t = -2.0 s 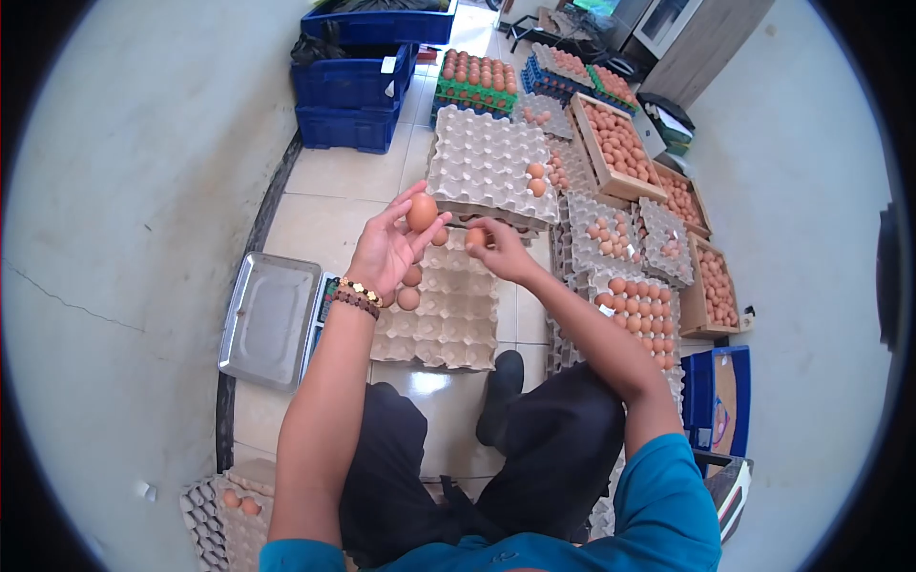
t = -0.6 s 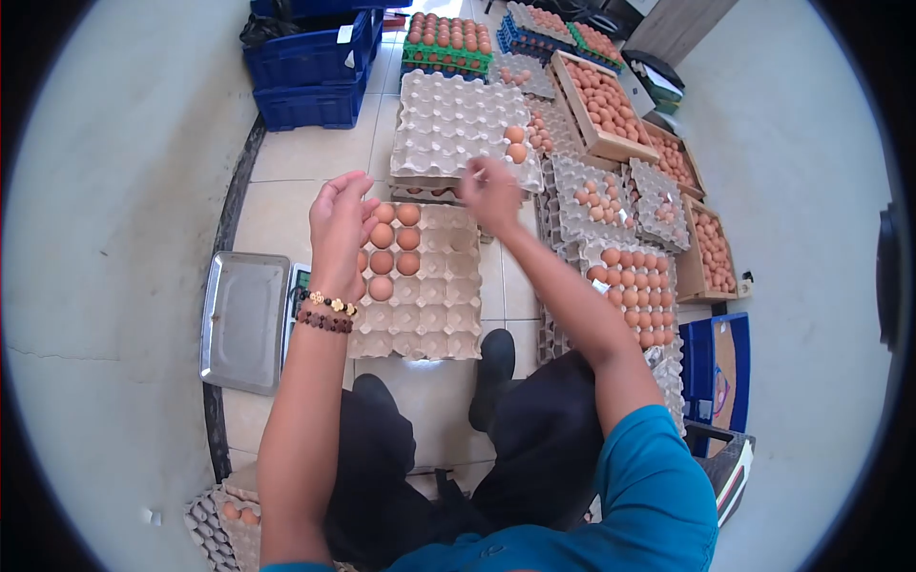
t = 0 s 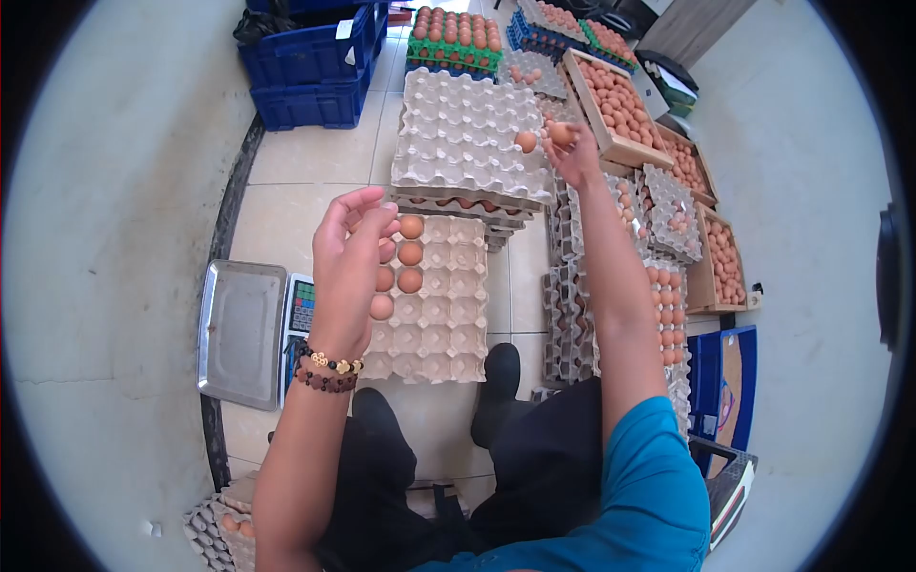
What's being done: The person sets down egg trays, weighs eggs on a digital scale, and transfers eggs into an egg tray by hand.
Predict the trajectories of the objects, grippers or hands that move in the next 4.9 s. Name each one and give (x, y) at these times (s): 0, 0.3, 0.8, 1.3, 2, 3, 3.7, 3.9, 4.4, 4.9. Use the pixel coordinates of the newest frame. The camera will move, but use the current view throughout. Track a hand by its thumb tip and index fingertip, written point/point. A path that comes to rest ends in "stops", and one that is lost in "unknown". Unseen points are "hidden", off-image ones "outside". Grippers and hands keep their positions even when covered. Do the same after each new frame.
brown egg: (525, 142) (525, 143) (465, 255) (347, 323) (337, 401) (256, 564) (282, 549) (283, 548) stops
brown egg: (561, 133) (552, 152) (520, 217) (522, 310) (405, 336) (252, 547) (263, 535) stops
grey cardboard egg tray: (471, 134) (471, 134) (471, 134) (471, 134) (471, 134) (471, 134) (471, 134) (471, 134) (466, 132) (483, 92)
left hand: (386, 205)/(385, 195) (399, 206)/(396, 196) (478, 288)/(453, 198) (337, 278)/(377, 238) (333, 365)/(371, 321) (253, 553)/(241, 547) (292, 550)/(274, 544) (293, 548)/(277, 540) (298, 549)/(284, 538) (302, 551)/(282, 539)
right hand: (566, 118)/(554, 127) (526, 138)/(543, 144) (481, 231)/(483, 230) (573, 239)/(504, 229) (414, 331)/(394, 287) (492, 313)/(463, 271) (478, 306)/(461, 268) (525, 213)/(509, 206) (507, 204)/(514, 180) (546, 141)/(551, 131)

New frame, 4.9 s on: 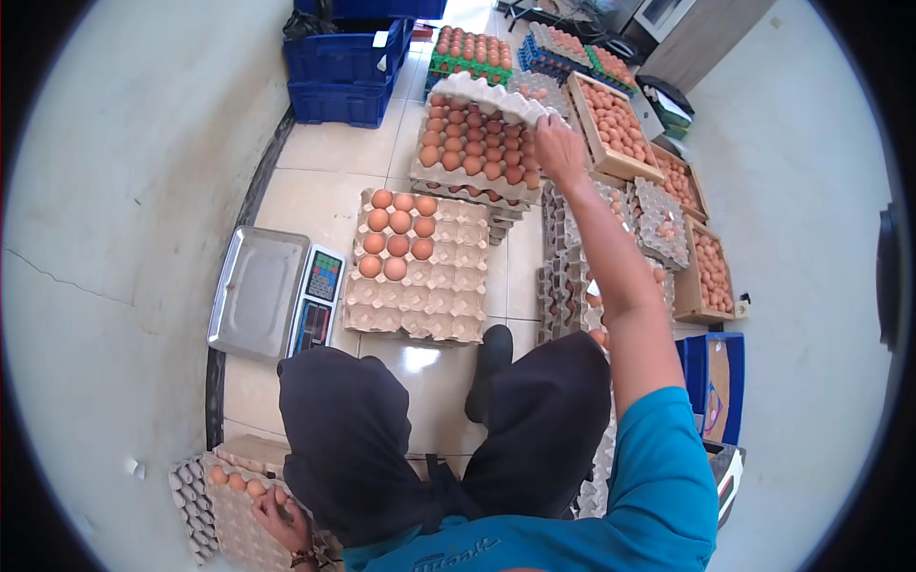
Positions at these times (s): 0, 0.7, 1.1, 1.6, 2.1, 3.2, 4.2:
grey cardboard egg tray: (494, 99) (708, 355) (654, 417) (669, 368) stops
brown egg: (514, 174) (514, 174) (514, 174) (514, 174) (511, 155) hidden (447, 227)
brown egg: (472, 164) (472, 164) (472, 164) (472, 164) (472, 164) (449, 207) (449, 208)
brown egg: (451, 160) (451, 160) (451, 160) (451, 160) (451, 160) (451, 160) (449, 142)
left hand: (290, 504)/(271, 489) (267, 479)/(242, 476) (208, 403)/(182, 391) (458, 264)/(454, 231) (454, 288)/(449, 253) (468, 321)/(455, 296) (471, 320)/(460, 294)
right hand: (541, 137)/(546, 129) (691, 433)/(697, 438) (641, 454)/(655, 462) (530, 190)/(531, 174) (520, 151)/(518, 152) (452, 204)/(452, 198) (465, 136)/(461, 140)

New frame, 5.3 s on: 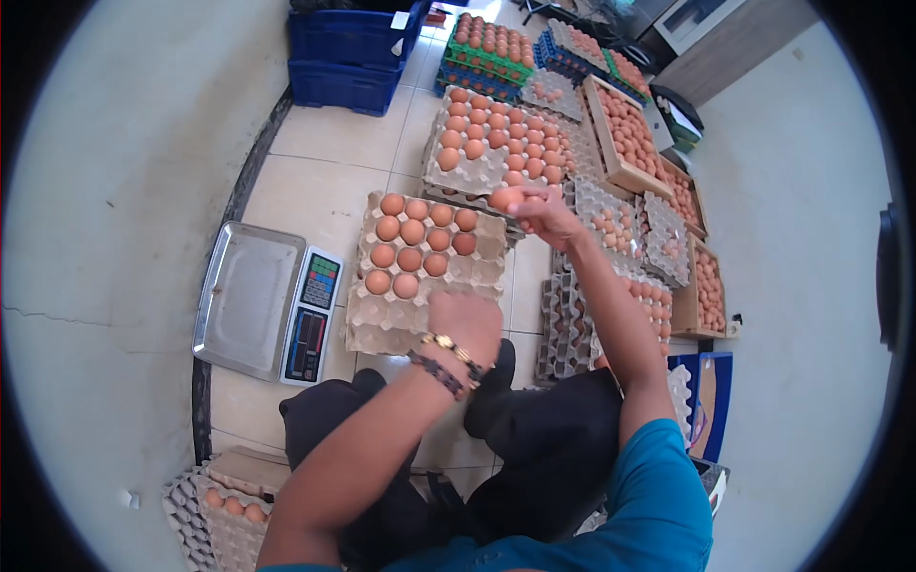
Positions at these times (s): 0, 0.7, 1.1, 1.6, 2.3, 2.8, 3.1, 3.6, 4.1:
brown egg: (505, 199) (489, 224) stops
brown egg: (532, 204) (508, 226) (497, 236) (488, 247) stops
brown egg: (448, 159) (448, 159) (448, 159) (448, 159) (471, 147) (488, 161) (489, 249) (493, 265) (486, 272)
brown egg: (451, 139) (451, 139) (451, 139) (451, 139) (451, 139) (463, 143) (466, 250) (462, 266) (462, 266)
left hand: (491, 342)/(476, 320) (465, 315)/(453, 275) (468, 321)/(452, 278) (479, 329)/(462, 299) (483, 330)/(469, 303) (487, 334)/(478, 315) (504, 370)/(502, 363) (501, 371)/(496, 360) (504, 376)/(494, 352)
right hand: (510, 205)/(506, 195) (495, 227)/(499, 212) (488, 245)/(494, 222) (479, 187)/(485, 183) (461, 133)/(461, 131) (461, 147)/(463, 150) (460, 262)/(467, 236) (492, 256)/(486, 253) (492, 271)/(493, 260)

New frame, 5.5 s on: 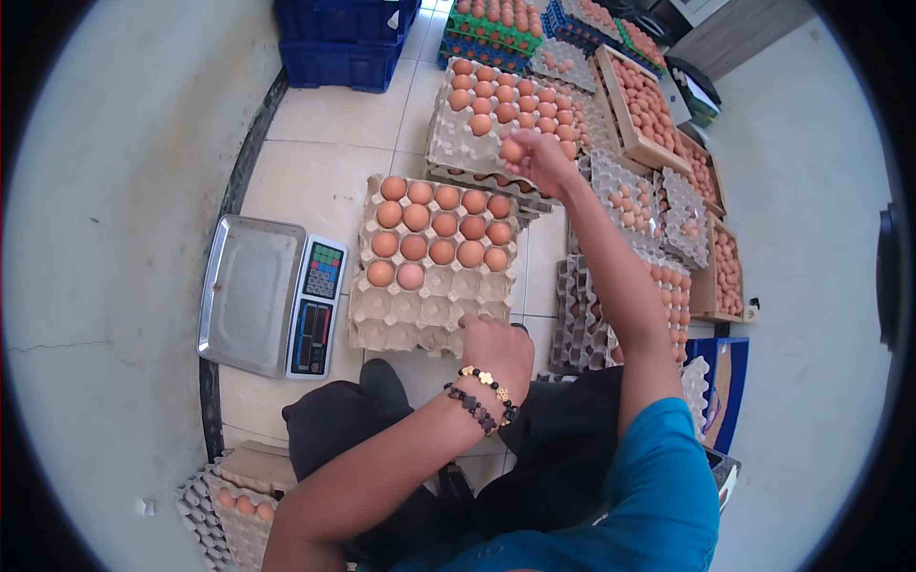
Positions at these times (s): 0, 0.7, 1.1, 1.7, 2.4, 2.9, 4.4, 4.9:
brown egg: (512, 149) (438, 279) stops
brown egg: (568, 149) (568, 149) (567, 147) (573, 166) (581, 199) (491, 262) (468, 282) (468, 282)
brown egg: (548, 143) (548, 143) (548, 143) (549, 142) (553, 197) (452, 197) (223, 527) (230, 514)
left hand: (515, 372)/(499, 344) (516, 389)/(504, 361) (516, 383)/(503, 354) (520, 383)/(509, 353) (517, 335)/(511, 303) (481, 211)/(477, 174) (233, 530)/(213, 526) (233, 527)/(212, 519)
right hand: (514, 135)/(504, 137) (453, 280)/(449, 273) (565, 147)/(575, 144) (557, 141)/(573, 134) (559, 202)/(552, 196) (494, 241)/(481, 244) (424, 364)/(420, 349) (502, 296)/(499, 277)

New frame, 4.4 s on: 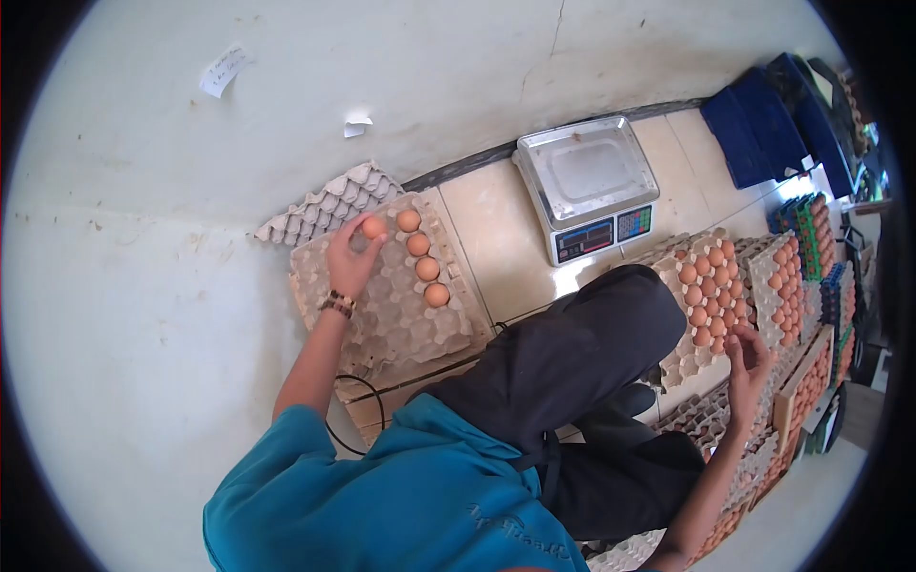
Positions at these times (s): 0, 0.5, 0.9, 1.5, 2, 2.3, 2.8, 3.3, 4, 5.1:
brown egg: (777, 282) (777, 282) (777, 282) (777, 281) (786, 323) (790, 348) (775, 392) hidden hidden hidden
brown egg: (781, 316) (781, 316) (781, 316) (781, 316) (781, 316) (804, 334) (786, 378) hidden hidden (785, 371)
left hand: (385, 240)/(370, 215) (392, 240)/(386, 212) (732, 254)/(749, 229) (719, 374)/(726, 359) (713, 386)/(721, 367) (717, 383)/(723, 364) (717, 393)/(723, 373) (715, 387)/(722, 366) (784, 380)/(795, 367) (751, 374)/(771, 357)
right hand: (734, 337)/(734, 330) (766, 353)/(767, 346) (773, 344)/(777, 341) (784, 278)/(784, 288) (782, 307)/(785, 325) (803, 326)/(797, 328) (791, 374)/(785, 372) (778, 350)/(770, 362) (795, 372)/(784, 367) (775, 360)/(775, 354)

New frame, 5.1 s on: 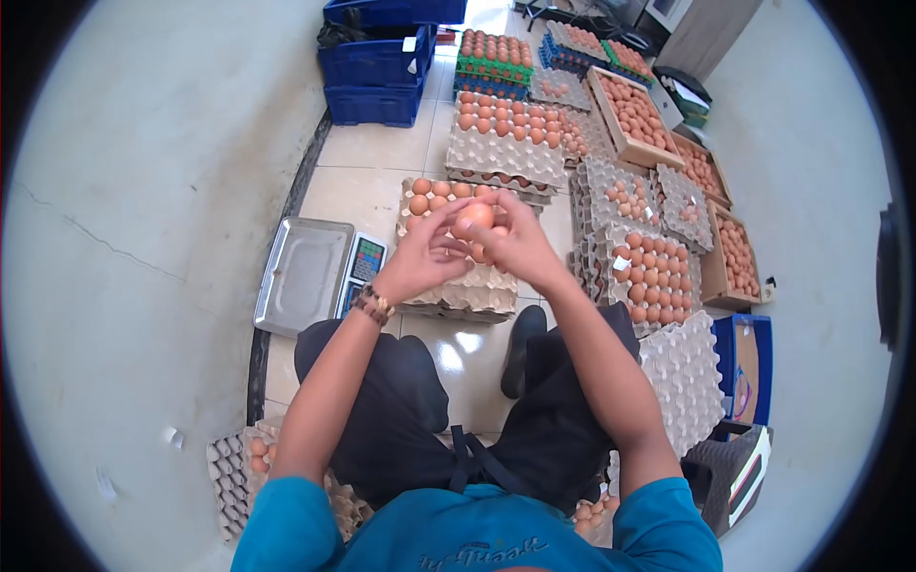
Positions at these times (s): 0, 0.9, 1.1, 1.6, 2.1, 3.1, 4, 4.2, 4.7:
brown egg: hidden (463, 254) (452, 248) (351, 364) (308, 427) (259, 417) (309, 309) (308, 307) (301, 303)
brown egg: (475, 219) (246, 476) (269, 487) (248, 485) (248, 485) (248, 485) hidden hidden hidden
left hand: (470, 257)/(476, 218) (263, 475)/(241, 466) (281, 485)/(260, 478) (293, 456)/(274, 440) (285, 446)/(295, 406) (265, 420)/(242, 418) (298, 306)/(284, 293) (288, 306)/(277, 295) (306, 307)/(300, 291)
right hand: (466, 223)/(476, 210) (461, 257)/(432, 237) (450, 245)/(430, 232) (344, 403)/(320, 353) (343, 407)/(322, 361) (417, 280)/(406, 259) (566, 200)/(543, 183) (576, 194)/(547, 181) (579, 192)/(549, 178)

